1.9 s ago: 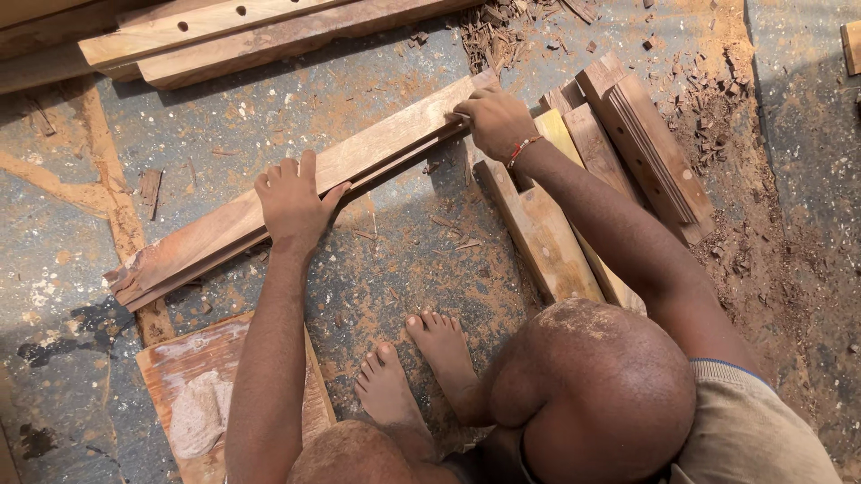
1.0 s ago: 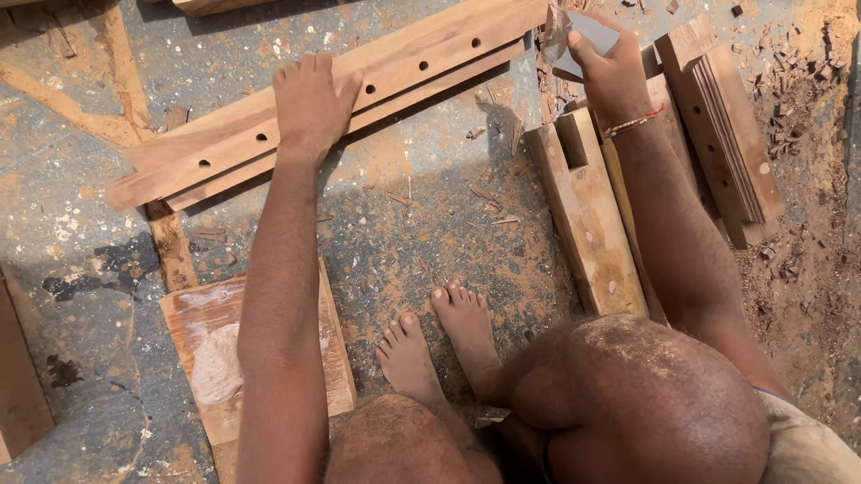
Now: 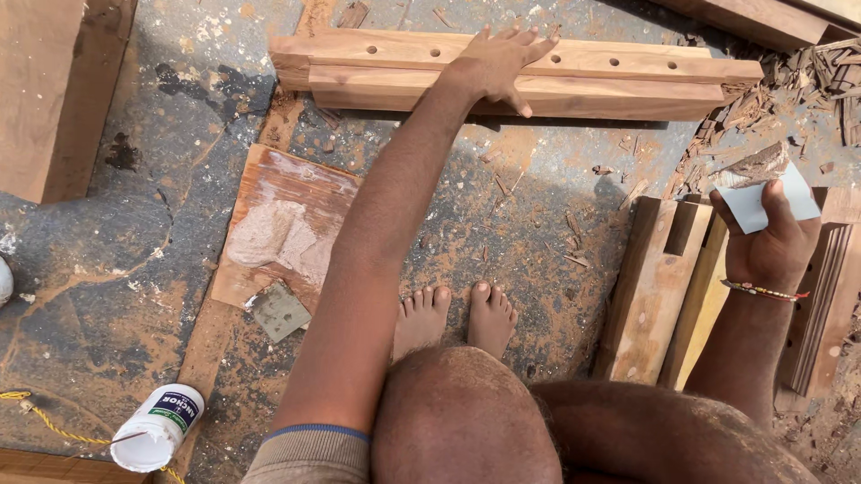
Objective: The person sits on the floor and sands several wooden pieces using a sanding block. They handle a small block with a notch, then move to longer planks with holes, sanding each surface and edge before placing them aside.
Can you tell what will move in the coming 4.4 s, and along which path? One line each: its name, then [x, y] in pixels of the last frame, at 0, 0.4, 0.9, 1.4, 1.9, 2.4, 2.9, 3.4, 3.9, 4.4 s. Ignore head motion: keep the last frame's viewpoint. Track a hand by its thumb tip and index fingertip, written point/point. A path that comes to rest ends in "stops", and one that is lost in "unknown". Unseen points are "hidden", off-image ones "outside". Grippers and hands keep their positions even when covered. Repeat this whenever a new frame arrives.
wooden plank with a row of holes: [511, 74] [492, 43] [497, 68] [501, 89] [492, 99] [504, 76] [510, 57] [527, 61] [541, 54] [515, 39]
flat metal putty scraper: [764, 188] [758, 188] [702, 173] [594, 129] [628, 114] [545, 86] [674, 183] [664, 190] [605, 171] [484, 169]
left hand: [524, 122]/[557, 34] [542, 46]/[542, 8] [519, 103]/[534, 41] [517, 123]/[532, 63] [446, 128]/[439, 48] [441, 110]/[441, 38] [457, 67]/[456, 6] [476, 67]/[472, 8] [581, 204]/[556, 163] [493, 190]/[497, 202]
right hand: [772, 190]/[770, 173] [768, 187]/[760, 170] [705, 170]/[704, 150] [586, 144]/[605, 104] [636, 115]/[639, 112] [547, 87]/[541, 90] [683, 178]/[670, 171] [674, 185]/[662, 178] [649, 177]/[615, 162] [518, 105]/outside

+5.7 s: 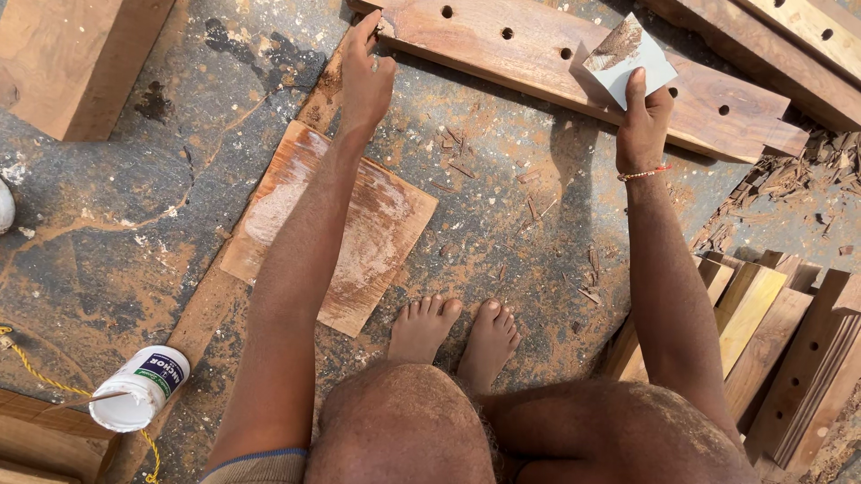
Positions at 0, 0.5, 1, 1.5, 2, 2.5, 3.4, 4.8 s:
wooden plank with a row of holes: [572, 65] [572, 65] [572, 65] [572, 65] [567, 52] [677, 253] [719, 376] [719, 376]
flat metal putty scraper: [628, 62] [623, 61] [623, 60] [525, 119] [472, 145] [457, 163] [517, 215] [456, 231]
dark-grained wooden plank: [753, 54] [753, 54] [753, 54] [753, 54] [753, 54] hidden hidden [614, 114]
left hand: [384, 62]/[373, 12] [381, 72]/[369, 13] [369, 75]/[372, 18] [516, 159]/[506, 132] [493, 163]/[479, 140] [477, 183]/[464, 160] [525, 234]/[520, 222] [462, 251]/[455, 242]
right hand: [642, 73]/[620, 75] [636, 71]/[616, 78] [637, 72]/[616, 84] [560, 120]/[522, 135] [590, 124]/[625, 13] [655, 315]/[736, 252] [710, 129]/[763, 86] [630, 129]/[649, 87]

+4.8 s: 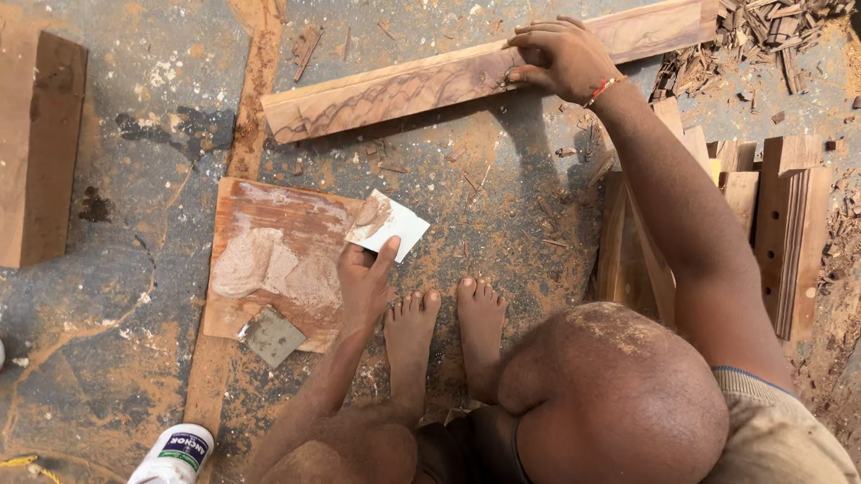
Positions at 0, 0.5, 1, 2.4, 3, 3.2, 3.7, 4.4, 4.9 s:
flat metal putty scraper: [386, 226] [400, 220] [318, 269] [503, 133] [612, 51] [577, 69] [610, 17] [564, 36] [586, 40]
dark-grained wooden plank: [491, 73] [463, 72] [463, 72] [463, 72] [484, 58] [481, 56] [492, 48] [481, 52] [485, 52]
left hand: [396, 242]/[390, 237] [403, 234]/[415, 226] [342, 301]/[350, 292] [320, 268]/[305, 273] [387, 111]/[379, 53] [385, 110]/[374, 56] [384, 105]/[373, 54] [385, 101]/[374, 56] [379, 105]/[366, 56]
right hand: [512, 81]/[516, 38] [440, 216]/[404, 211] [302, 273]/[293, 257] [521, 138]/[504, 120] [606, 76]/[632, 23] [561, 108]/[579, 57] [613, 34]/[624, 14] [583, 37]/[591, 25] [575, 50]/[579, 37]

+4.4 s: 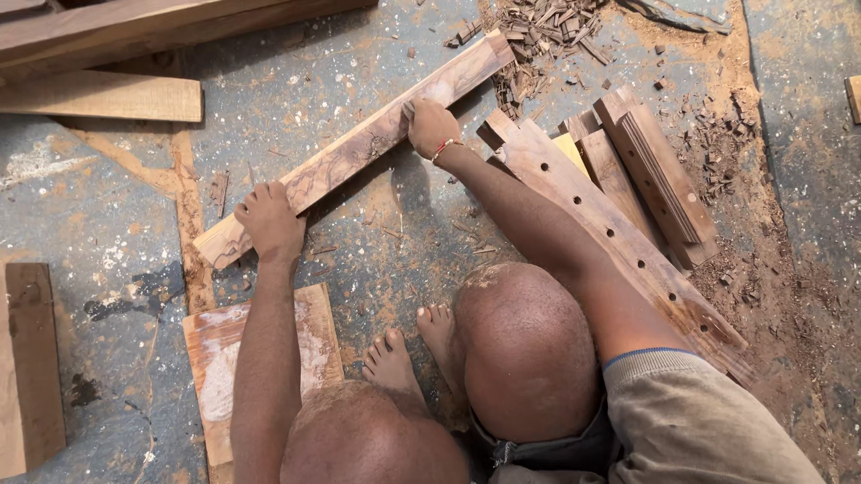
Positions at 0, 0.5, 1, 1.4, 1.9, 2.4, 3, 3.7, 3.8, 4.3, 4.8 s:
flat metal putty scraper: [409, 110] [423, 106] [423, 102] [444, 77] [448, 99] [352, 166] [372, 150] [375, 155] [364, 161] [363, 171] [337, 201]
right hand: [421, 105]/[423, 96] [418, 115]/[418, 106] [434, 113]/[427, 99] [448, 80]/[447, 74] [442, 97]/[436, 80] [356, 199]/[338, 164] [386, 161]/[360, 147] [387, 157]/[359, 146] [382, 165]/[353, 151] [381, 168]/[349, 160] [360, 217]/[330, 196]

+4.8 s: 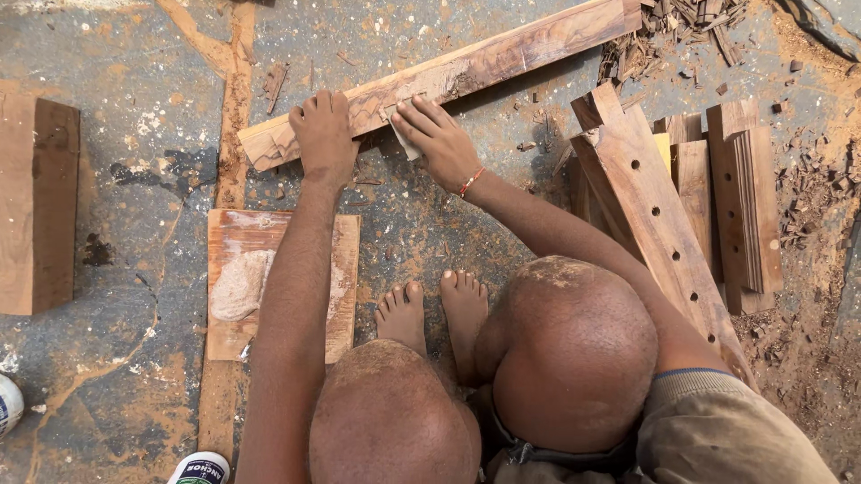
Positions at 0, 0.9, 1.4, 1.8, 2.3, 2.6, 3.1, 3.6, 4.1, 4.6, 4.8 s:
flat metal putty scraper: [404, 132] [382, 104] [384, 133] [377, 166] [396, 120] [418, 69] [342, 114] [500, 91] [477, 95] [506, 85] [533, 68]
dark-grained wooden plank: [441, 79] [443, 87] [461, 81] [461, 77] [460, 79] [460, 70] [460, 75] [464, 80] [468, 85] [462, 85] [459, 86]
left hand: [356, 148]/[341, 112] [348, 144]/[336, 99] [321, 172]/[262, 133] [315, 174]/[271, 131] [317, 165]/[273, 133] [317, 162]/[276, 132] [312, 164]/[271, 127] [327, 161]/[286, 137] stops
right hand: [422, 156]/[398, 124] [388, 124]/[385, 106] [399, 148]/[375, 121] [398, 170]/[379, 145] [408, 133]/[401, 112] [425, 77]/[417, 57] [349, 124]/[350, 120] [500, 97]/[502, 70] [488, 104]/[468, 79] [521, 95]/[501, 71] [537, 65]/[535, 61]

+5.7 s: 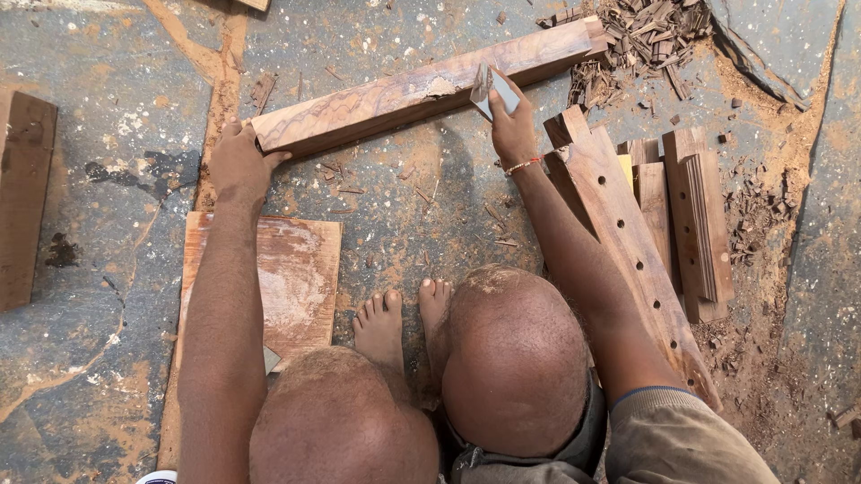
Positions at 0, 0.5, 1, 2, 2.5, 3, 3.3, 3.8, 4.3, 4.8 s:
flat metal putty scraper: [492, 91] [470, 107] [423, 84] [320, 246] [362, 187] [402, 130] [425, 97] [428, 103] [433, 74] [489, 65]
dark-grained wooden plank: [430, 89] [426, 98] [424, 90] hidden hidden hidden [414, 97] [421, 103] [419, 101] [429, 111]
left hand: [291, 162]/[250, 134] [287, 152]/[262, 146] [309, 169]/[259, 145] unknown
right hand: [487, 94]/[487, 74] [466, 112]/[468, 85] [436, 88]/[416, 60] [334, 248]/[307, 248] [262, 351]/[249, 344] [322, 347]/[311, 350] [430, 106]/[422, 83] [440, 112]/[419, 87] [442, 80]/[433, 65] [509, 69]/[494, 51]

